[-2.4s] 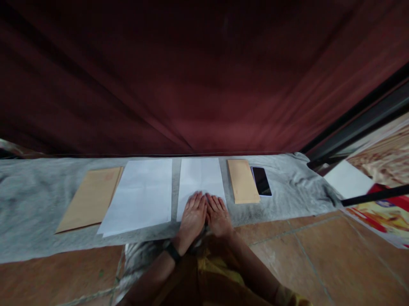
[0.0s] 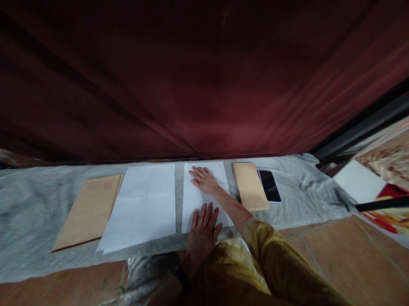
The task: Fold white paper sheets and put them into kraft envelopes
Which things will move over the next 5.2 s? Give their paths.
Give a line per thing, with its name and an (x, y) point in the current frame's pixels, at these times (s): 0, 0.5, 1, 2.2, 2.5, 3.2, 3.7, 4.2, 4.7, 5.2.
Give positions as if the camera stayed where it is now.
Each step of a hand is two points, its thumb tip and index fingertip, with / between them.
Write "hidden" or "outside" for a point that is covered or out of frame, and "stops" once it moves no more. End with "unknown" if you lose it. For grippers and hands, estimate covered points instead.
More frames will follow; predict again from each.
white paper sheet: (206, 193) (206, 193) (206, 196) (207, 221) (208, 219) (205, 201) stops
left hand: (219, 226)/(219, 210) (198, 221)/(194, 206) (195, 217)/(193, 207) (184, 249)/(200, 233) (186, 241)/(196, 232) (184, 212)/(183, 221) (185, 207)/(182, 208) (186, 205)/(182, 206) stops
right hand: (193, 182)/(190, 173) (218, 214)/(216, 201) (220, 236)/(218, 217) (233, 245)/(225, 235) (231, 237)/(222, 232) (229, 205)/(229, 207) (228, 199)/(229, 201) (227, 197)/(229, 197) (224, 202)/(227, 193) (205, 215)/(206, 201)

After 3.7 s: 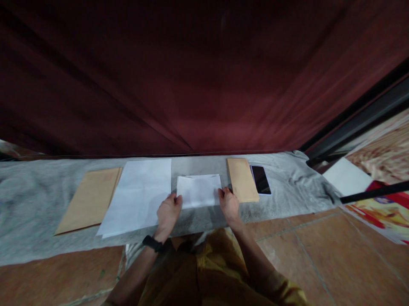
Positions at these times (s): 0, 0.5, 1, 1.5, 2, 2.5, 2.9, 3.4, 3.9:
left hand: (179, 197)/(177, 199) (180, 196)/(177, 197) (180, 195)/(177, 196) (180, 193)/(176, 196) (182, 199)/(174, 191) (184, 201)/(181, 201) (196, 210)/(190, 205) (205, 213)/(206, 214) (206, 211)/(207, 213)
right hand: (220, 191)/(222, 193) (220, 189)/(222, 190) (216, 194)/(220, 185) (198, 205)/(199, 193) (198, 205)/(200, 193) (202, 199)/(201, 190) (199, 195)/(197, 185) (193, 191)/(190, 182) (199, 183)/(194, 176)

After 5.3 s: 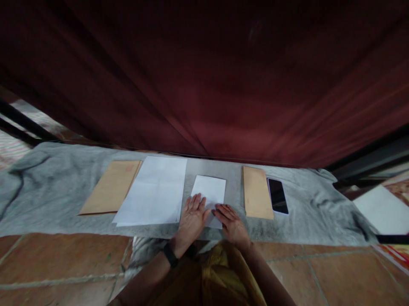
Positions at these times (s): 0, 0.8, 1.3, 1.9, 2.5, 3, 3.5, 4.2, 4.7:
white paper sheet: (208, 200) (207, 202) (208, 193) (208, 191) stops
left hand: (208, 211)/(207, 199) (196, 232)/(203, 212) (195, 199)/(194, 201) (195, 190)/(192, 191) (196, 186)/(193, 188) (197, 184)/(193, 185) stops
right hand: (226, 226)/(212, 213) (225, 222)/(214, 213) (225, 205)/(222, 209) (224, 196)/(224, 201) (224, 195)/(224, 201) (224, 194)/(224, 199) (224, 194)/(225, 200) (212, 199)/(212, 189) (211, 200)/(211, 188)

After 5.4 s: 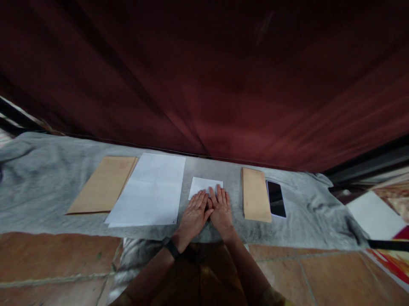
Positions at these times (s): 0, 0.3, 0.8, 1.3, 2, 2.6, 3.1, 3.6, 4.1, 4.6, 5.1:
white paper sheet: (206, 190) (206, 190) (206, 190) (206, 190) (207, 185) (204, 202) (204, 202) (204, 203) (209, 200) (207, 200) (207, 206)
left hand: (211, 210)/(208, 196) (211, 214)/(211, 198) (209, 213)/(210, 199) (211, 214)/(214, 200) (206, 209)/(206, 195) (199, 217)/(208, 204) (199, 217)/(206, 205) (197, 216)/(200, 202) (195, 206)/(195, 189) (203, 206)/(202, 207) (197, 201)/(194, 200)
right hand: (210, 202)/(210, 189) (215, 199)/(214, 189) (207, 194)/(206, 185) (216, 189)/(216, 180) (219, 179)/(216, 179) (217, 218)/(209, 215) (206, 210)/(204, 197) (214, 212)/(214, 198) (219, 211)/(211, 202) (217, 208)/(215, 208) (221, 205)/(221, 207)

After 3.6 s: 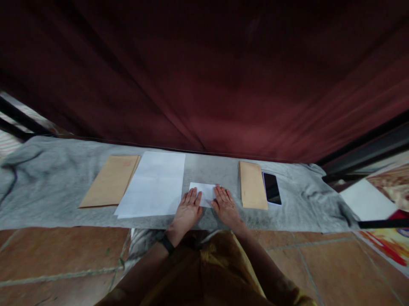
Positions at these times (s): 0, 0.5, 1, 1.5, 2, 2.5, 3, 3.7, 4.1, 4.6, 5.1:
white paper sheet: (204, 195) (209, 191) (207, 191) (207, 197) (214, 186) (211, 193) (210, 190) (210, 192) (211, 192) (211, 190) (213, 193)
left hand: (199, 207)/(201, 194) (196, 196)/(196, 181) (203, 195)/(202, 197) (198, 191)/(195, 192) (204, 193)/(200, 191) (200, 194)/(198, 192) (203, 196)/(199, 192) (197, 196)/(196, 189) (198, 191)/(195, 182) (200, 191)/(196, 185) (203, 194)/(199, 191)
right hand: (214, 203)/(214, 189) (218, 200)/(211, 193) (216, 197)/(215, 198) (219, 194)/(220, 197) (218, 196)/(217, 195) (225, 195)/(227, 196) (228, 196)/(229, 193) (212, 202)/(211, 192) (212, 205)/(213, 191) (215, 201)/(213, 192) (217, 206)/(215, 191)

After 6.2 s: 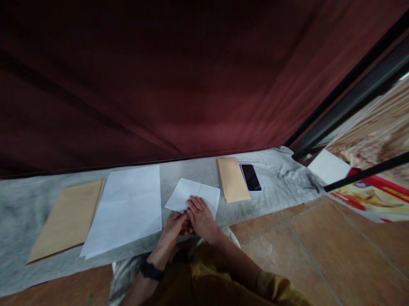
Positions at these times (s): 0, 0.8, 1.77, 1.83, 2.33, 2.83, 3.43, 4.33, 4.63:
left hand: (189, 213)/(189, 224) (195, 204)/(191, 191) unknown
right hand: (189, 212)/(186, 203) (198, 222)/(200, 207) (217, 209)/(215, 194) (216, 206)/(213, 192) (197, 200)/(193, 190) (195, 199)/(193, 189) (199, 201)/(194, 190) (198, 189)/(199, 179) (199, 189)/(198, 179)

